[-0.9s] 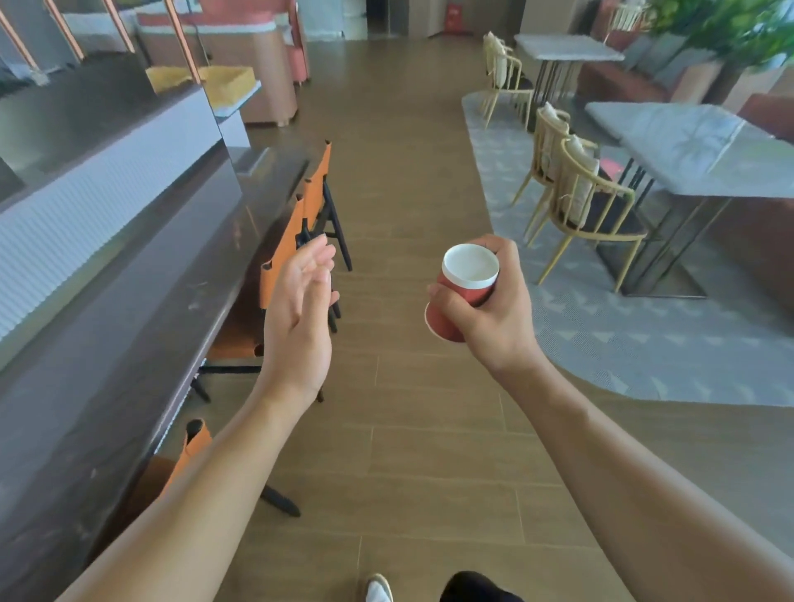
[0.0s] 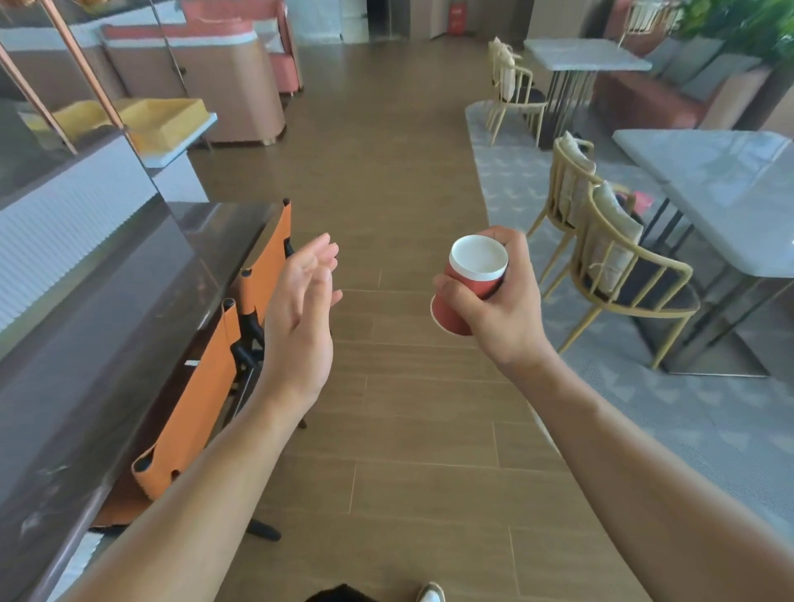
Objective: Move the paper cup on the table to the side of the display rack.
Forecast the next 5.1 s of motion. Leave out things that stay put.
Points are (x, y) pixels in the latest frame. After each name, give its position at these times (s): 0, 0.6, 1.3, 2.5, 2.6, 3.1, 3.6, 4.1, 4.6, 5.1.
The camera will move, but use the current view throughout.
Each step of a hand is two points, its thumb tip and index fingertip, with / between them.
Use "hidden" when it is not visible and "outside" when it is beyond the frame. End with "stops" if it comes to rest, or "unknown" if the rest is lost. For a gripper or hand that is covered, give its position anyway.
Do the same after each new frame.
red paper cup: (469, 284) (443, 151) (437, 85) (337, 35) (329, 33) (288, 31) (249, 23) (184, 19) (133, 23) (80, 20)
left hand: (318, 266)/(328, 236) (359, 126)/(364, 115) (382, 70)/(384, 62) (306, 34)/(303, 30) (299, 31)/(296, 29) (263, 30)/(260, 27) (224, 22)/(220, 20) (161, 18)/(156, 18) (113, 18)/(106, 21) (64, 21)/(56, 21)
right hand: (440, 280)/(474, 249) (425, 147)/(446, 131) (426, 81)/(439, 72) (329, 33)/(334, 27) (321, 31)/(325, 26) (281, 28)/(283, 25) (243, 22)/(242, 18) (178, 18)/(177, 13) (128, 22)/(125, 17) (76, 20)/(70, 15)

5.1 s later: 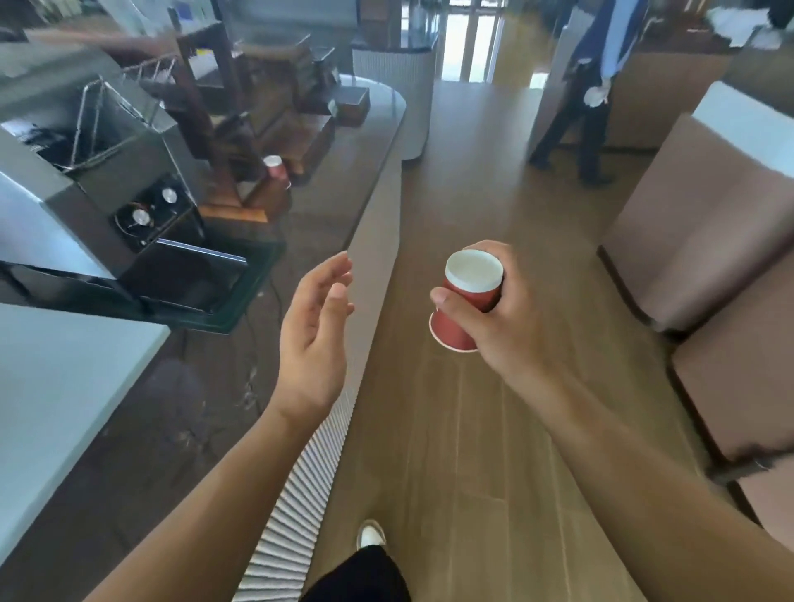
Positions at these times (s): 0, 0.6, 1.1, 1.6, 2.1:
red paper cup: (466, 299) (364, 136) (319, 104) (275, 125) (275, 167)
left hand: (334, 283)/(342, 256) (292, 138)/(295, 126) (282, 115)/(279, 109) (270, 112)/(260, 113) (265, 126)/(253, 126)
right hand: (434, 294)/(462, 259) (344, 135)/(357, 116) (307, 101)/(309, 90) (273, 129)/(266, 113) (272, 169)/(263, 156)

